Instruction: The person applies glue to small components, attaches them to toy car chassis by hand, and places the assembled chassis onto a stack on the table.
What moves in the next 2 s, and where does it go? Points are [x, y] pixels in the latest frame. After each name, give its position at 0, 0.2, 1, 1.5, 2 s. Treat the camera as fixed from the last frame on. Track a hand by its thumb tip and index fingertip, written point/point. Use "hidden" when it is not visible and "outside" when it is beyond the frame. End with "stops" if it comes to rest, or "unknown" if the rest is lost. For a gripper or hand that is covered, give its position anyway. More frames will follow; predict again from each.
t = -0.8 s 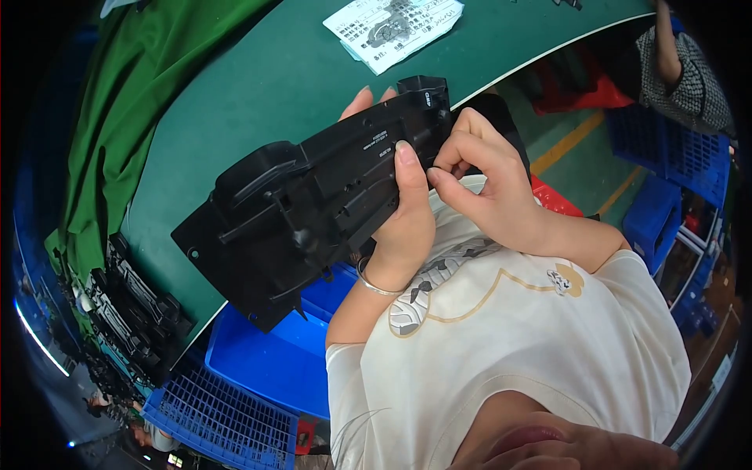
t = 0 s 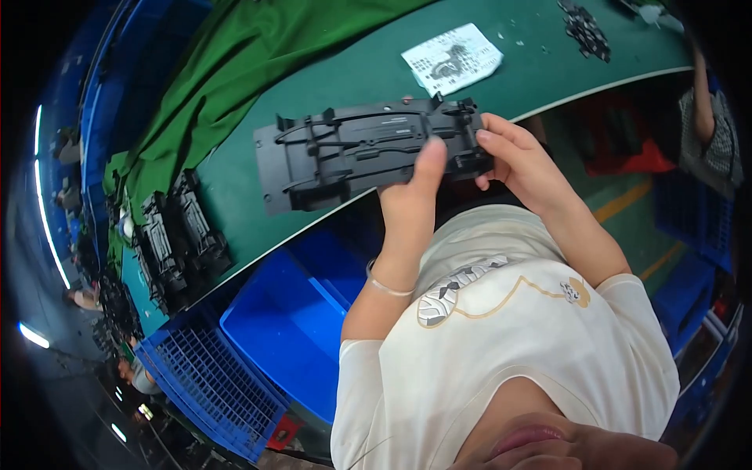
black toy car chassis: [370, 153] [407, 127] [154, 257] [163, 248] [163, 248]
left hand: [426, 153]/[412, 133] [413, 234]/[400, 205] [168, 254]/[144, 269] [169, 249]/[141, 255] [334, 149]/[329, 136]
right hand: [484, 133]/[465, 130] [498, 105]/[483, 93] [464, 90]/[448, 80] outside unknown

